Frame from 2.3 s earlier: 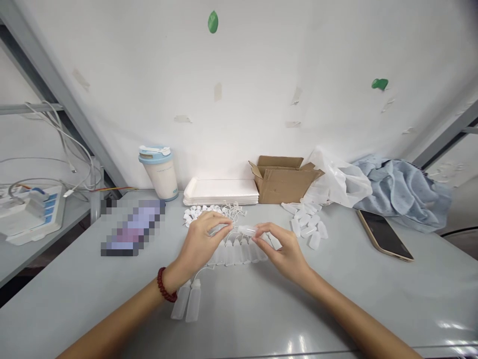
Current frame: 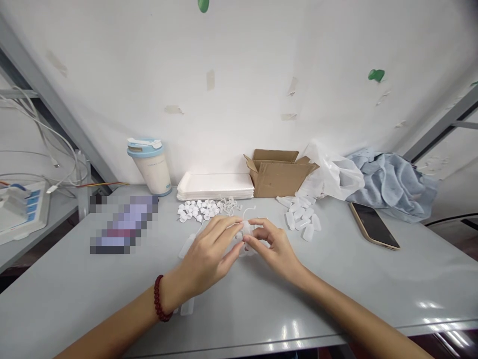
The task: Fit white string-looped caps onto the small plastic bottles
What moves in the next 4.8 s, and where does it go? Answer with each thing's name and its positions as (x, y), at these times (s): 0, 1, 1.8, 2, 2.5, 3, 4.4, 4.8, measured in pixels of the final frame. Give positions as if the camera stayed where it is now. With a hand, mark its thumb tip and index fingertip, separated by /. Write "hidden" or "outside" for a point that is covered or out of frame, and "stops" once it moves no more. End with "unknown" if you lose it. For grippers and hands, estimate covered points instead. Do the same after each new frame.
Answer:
small translucent plastic bottle: (246, 232) (200, 301) (196, 298) stops
white string-looped cap: (243, 224) hidden (199, 277) stops
small translucent plastic bottle: hidden hidden hidden hidden hidden (284, 201) (248, 226) (243, 229)
left hand: (239, 243)/(248, 228) (194, 316)/(208, 284) (187, 309)/(206, 280) (203, 281)/(216, 261) (230, 220)/(230, 223) (239, 218)/(237, 227) (230, 229)/(232, 230) (233, 233)/(235, 232)
right hand: (246, 236)/(246, 226) (245, 236)/(245, 249) (247, 233)/(247, 247) (254, 225)/(252, 237) (278, 206)/(275, 208) (292, 206)/(287, 203) (258, 219)/(257, 218) (251, 226)/(253, 227)

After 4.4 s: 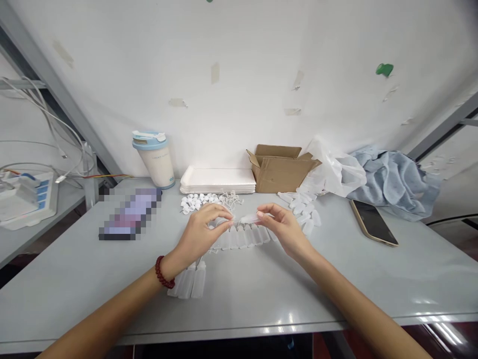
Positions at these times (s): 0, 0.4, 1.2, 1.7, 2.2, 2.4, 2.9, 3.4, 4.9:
small translucent plastic bottle: (249, 218) (245, 221) (247, 227) (246, 226) (246, 235) (244, 236) (242, 231) (245, 237) (209, 282)
white string-looped cap: (232, 218) (236, 222) (245, 218) (242, 219) (241, 228) (240, 228) (239, 223) (246, 225) hidden
left hand: (232, 221)/(234, 222) (235, 225)/(236, 224) (241, 236)/(251, 221) (239, 232)/(247, 223) (242, 229)/(243, 234) (242, 228)/(246, 233) (235, 225)/(239, 228) (245, 250)/(252, 230) (210, 262)/(216, 242)
right hand: (259, 212)/(259, 211) (253, 219)/(254, 220) (244, 229)/(243, 218) (244, 233)/(244, 220) (240, 244)/(239, 228) (239, 247)/(238, 226) (242, 239)/(240, 226) (240, 236)/(244, 232) (263, 207)/(261, 221)

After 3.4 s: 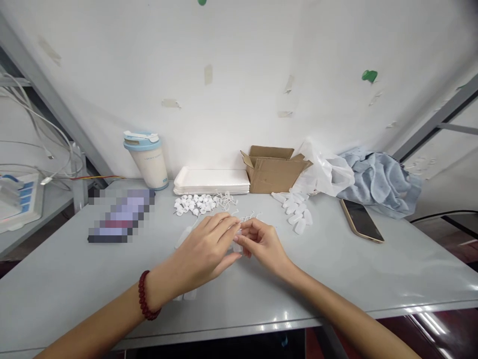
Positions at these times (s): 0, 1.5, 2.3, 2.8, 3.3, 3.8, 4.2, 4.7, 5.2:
small translucent plastic bottle: (238, 237) (202, 283) stops
white string-looped cap: (239, 225) hidden (204, 266) stops
small translucent plastic bottle: hidden hidden (279, 197) (277, 196) (277, 197) (272, 201) (244, 215) (236, 228) (234, 227)
white string-looped cap: hidden hidden hidden (221, 202) (202, 201) (212, 208) (218, 215) (224, 223) (226, 224)
left hand: (238, 250)/(244, 230) (203, 263)/(209, 243) (216, 207)/(220, 208) (219, 206)/(220, 212) (203, 201)/(202, 201) (210, 204)/(209, 203) (217, 211)/(218, 211) (225, 219)/(225, 220) (227, 222)/(229, 229)
right hand: (233, 236)/(236, 232) (255, 207)/(254, 220) (288, 199)/(281, 198) (280, 203)/(276, 199) (279, 203)/(277, 203) (277, 204)/(275, 205) (249, 219)/(248, 213) (239, 232)/(237, 224) (238, 235)/(235, 226)

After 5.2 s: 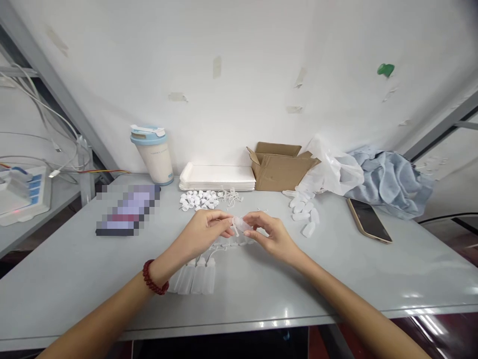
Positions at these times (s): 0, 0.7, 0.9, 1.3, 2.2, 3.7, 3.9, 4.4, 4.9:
small translucent plastic bottle: (242, 224) (240, 230) (240, 231) (240, 233) (241, 236) (219, 278) stops
white string-looped cap: (234, 220) (233, 222) (233, 222) (234, 224) (240, 223) (222, 259) stops
left hand: (235, 219)/(237, 226) (234, 220)/(236, 226) (236, 220)/(238, 228) (238, 220)/(239, 232) (238, 227)/(242, 229) (214, 290)/(226, 270) (215, 291)/(227, 269) (216, 288)/(228, 266) (226, 233)/(226, 225)
right hand: (246, 232)/(243, 223) (243, 238)/(237, 222) (244, 238)/(236, 221) (244, 240)/(236, 224) (245, 237)/(239, 223) (235, 286)/(222, 275) (235, 286)/(222, 275) (236, 282)/(221, 265) (275, 241)/(275, 245)

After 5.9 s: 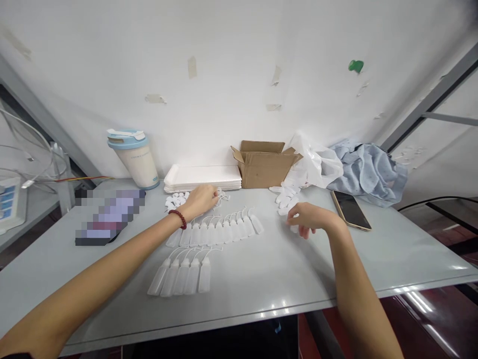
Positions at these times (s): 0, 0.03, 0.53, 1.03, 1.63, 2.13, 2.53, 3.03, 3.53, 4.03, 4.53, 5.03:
small translucent plastic bottle: (294, 225) (294, 225) (273, 209) (249, 201) (231, 216) (228, 220) (229, 227) (229, 229) (232, 230) (230, 240) (218, 283) (216, 277)
white string-looped cap: (220, 194) (220, 194) (214, 194) (213, 194) (214, 213) (218, 219) (222, 224) (227, 221) (229, 219) (231, 225) (220, 264) (217, 260)
left hand: (215, 197)/(216, 201) (215, 197)/(216, 202) (212, 193)/(213, 197) (213, 193)/(214, 198) (212, 216)/(215, 219) (216, 220)/(218, 223) (222, 223)/(223, 226) (225, 226)/(230, 225) (216, 223)/(221, 210) (230, 247)/(238, 230) (218, 297)/(224, 274) (213, 284)/(219, 266)
right hand: (289, 225)/(291, 228) (289, 225)/(290, 228) (269, 212)/(269, 214) (253, 207)/(258, 210) (238, 222)/(242, 224) (235, 226)/(239, 228) (235, 231)/(234, 229) (231, 228)/(231, 220) (230, 229)/(229, 221) (226, 234)/(233, 227) (228, 287)/(228, 280) (223, 284)/(223, 276)

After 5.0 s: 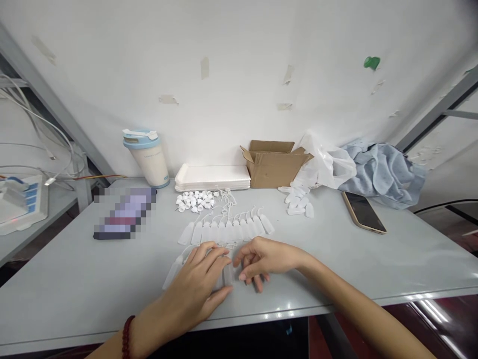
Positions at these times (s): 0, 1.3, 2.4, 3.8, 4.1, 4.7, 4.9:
small translucent plastic bottle: hidden (294, 208) (243, 220) (247, 234) (245, 241) (241, 278) (240, 275)
white string-looped cap: hidden (228, 191) (231, 217) (247, 223) (244, 226) (242, 261) (240, 259)
left hand: (226, 282)/(231, 264) (225, 194)/(229, 191) (232, 213)/(231, 215) (246, 243)/(251, 226) (245, 251)/(250, 234) (246, 300)/(244, 276) (244, 295)/(241, 274)
right hand: (237, 282)/(235, 274) (301, 213)/(290, 209) (248, 229)/(257, 223) (244, 229)/(240, 225) (242, 235)/(238, 233) (250, 279)/(252, 281) (250, 278)/(248, 276)

